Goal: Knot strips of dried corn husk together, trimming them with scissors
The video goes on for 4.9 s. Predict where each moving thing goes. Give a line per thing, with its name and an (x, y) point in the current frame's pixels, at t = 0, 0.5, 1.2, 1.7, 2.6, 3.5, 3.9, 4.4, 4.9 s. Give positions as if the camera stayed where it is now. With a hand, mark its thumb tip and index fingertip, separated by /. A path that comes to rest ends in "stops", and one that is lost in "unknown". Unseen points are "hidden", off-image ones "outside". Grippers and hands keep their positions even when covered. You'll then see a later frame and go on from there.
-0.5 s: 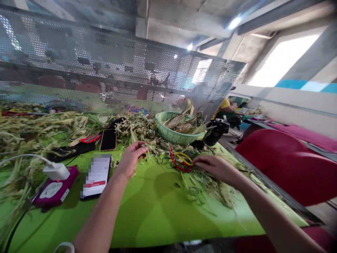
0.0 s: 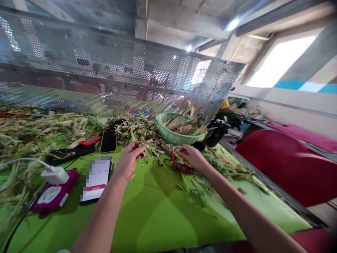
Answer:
red and yellow handled scissors: (180, 161) (180, 161) (182, 153) (184, 150) (173, 153) (170, 154) (168, 155) (175, 152) (165, 142)
knotted corn husk piece: (141, 150) (140, 150) (140, 149) (138, 149) (138, 149) (139, 146) (140, 144) (141, 145) (154, 150)
left hand: (146, 147)/(144, 145) (143, 146)/(142, 144) (143, 146)/(142, 145) (142, 146)/(141, 145) (142, 145)/(140, 146) (143, 145)/(141, 144) (144, 146)/(143, 144) (143, 148)/(144, 145) (152, 155)/(157, 153)

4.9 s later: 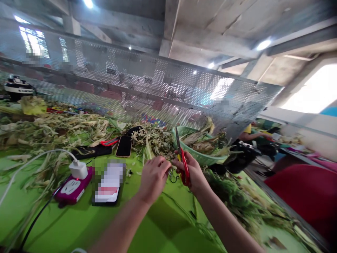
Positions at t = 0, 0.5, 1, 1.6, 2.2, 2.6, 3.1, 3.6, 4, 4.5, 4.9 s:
red and yellow handled scissors: (183, 159) (184, 163) (185, 169) (179, 177) (183, 166) (180, 166) (182, 167) (181, 167) (180, 168) (180, 168) (182, 165)
knotted corn husk piece: (170, 164) (169, 168) (156, 156) (156, 157) (154, 160) (164, 166) stops
left hand: (167, 169)/(173, 168) (173, 171)/(170, 169) (159, 156)/(157, 155) (159, 157)/(158, 157) (158, 158)/(159, 157) (168, 166)/(165, 160) (168, 165)/(164, 163) (168, 164)/(166, 166) (168, 164)/(165, 166) (168, 165)/(165, 165) (168, 167)/(167, 168)
right hand: (174, 160)/(177, 153) (173, 165)/(175, 155) (176, 165)/(172, 159) (168, 176)/(167, 171) (172, 166)/(173, 162) (170, 169)/(173, 159) (172, 168)/(175, 158) (170, 169)/(174, 158) (170, 167)/(173, 159) stops

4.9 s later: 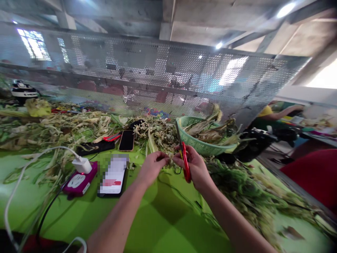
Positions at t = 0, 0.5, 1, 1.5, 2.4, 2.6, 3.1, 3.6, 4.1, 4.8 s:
red and yellow handled scissors: (185, 156) (191, 152) (185, 157) (184, 156) (191, 177) (192, 178) (191, 178) (192, 176) (194, 175) (203, 169)
knotted corn husk piece: (168, 159) (154, 150) (169, 160) (161, 154) (156, 149) stops
left hand: (170, 159)/(169, 160) (164, 150)/(157, 147) (174, 159)/(171, 159) (165, 153)/(164, 156) (158, 148)/(158, 153) (159, 149)/(158, 154) (160, 150)/(159, 154) (160, 149)/(159, 153) (159, 152)/(157, 147) (160, 149)/(157, 149)
right hand: (173, 158)/(177, 149) (180, 154)/(187, 145) (176, 158)/(181, 149) (174, 158)/(178, 149) (179, 179)/(179, 175) (180, 179)/(180, 176) (180, 180)/(180, 177) (180, 179)/(182, 176) (182, 176)/(182, 171) (191, 169)/(189, 160)

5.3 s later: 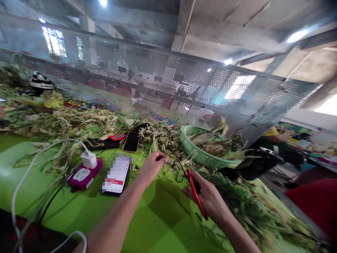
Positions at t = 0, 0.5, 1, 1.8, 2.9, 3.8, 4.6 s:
red and yellow handled scissors: (193, 186) (191, 185) (191, 186) (192, 185) (190, 185) (190, 185) (218, 191)
left hand: (169, 158)/(167, 160) (168, 159)/(169, 161) (169, 159)/(169, 161) (169, 161)/(170, 162) (169, 161)/(170, 163) (169, 161)/(171, 163) (165, 153)/(161, 155)
right hand: (185, 188)/(185, 179) (187, 186)/(185, 176) (187, 186)/(185, 175) (186, 185)/(185, 175) (188, 188)/(186, 175) (188, 185)/(185, 178) (211, 184)/(210, 178)

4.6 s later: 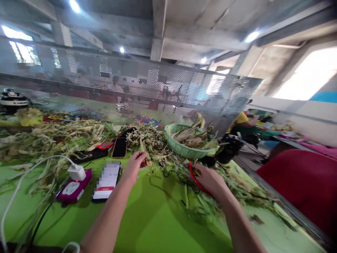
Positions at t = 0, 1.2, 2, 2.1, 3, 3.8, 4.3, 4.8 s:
knotted corn husk piece: (145, 159) (158, 167) (158, 165) (159, 164) (159, 164) (153, 160) (154, 163) (150, 158)
left hand: (148, 153)/(146, 156) (161, 165)/(157, 163) (159, 164)/(157, 162) (160, 163)/(157, 161) (162, 163)/(159, 163) (156, 159)/(155, 159) (162, 166)/(159, 165) (157, 160)/(154, 159)
right hand: (191, 173)/(191, 168) (162, 168)/(162, 170) (163, 165)/(165, 168) (163, 165)/(165, 168) (164, 163)/(165, 166) (163, 165)/(162, 167) (165, 162)/(166, 166) (162, 165)/(163, 167)

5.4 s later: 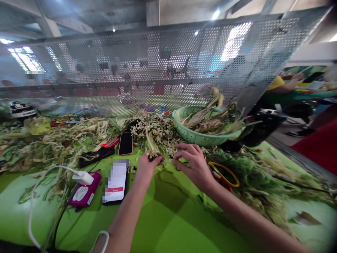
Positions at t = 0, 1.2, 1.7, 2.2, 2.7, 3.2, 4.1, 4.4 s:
left hand: (163, 156)/(160, 155) (157, 152)/(152, 152) (161, 154)/(157, 153) (161, 153)/(157, 153) (162, 154)/(158, 154) (159, 153)/(156, 152) (160, 154)/(156, 152) (164, 156)/(159, 152)
right hand: (174, 159)/(175, 159) (167, 174)/(166, 174) (169, 163)/(169, 172) (170, 166)/(170, 168) (172, 164)/(171, 163) (173, 163)/(174, 168) (180, 152)/(177, 150) (174, 162)/(171, 160)

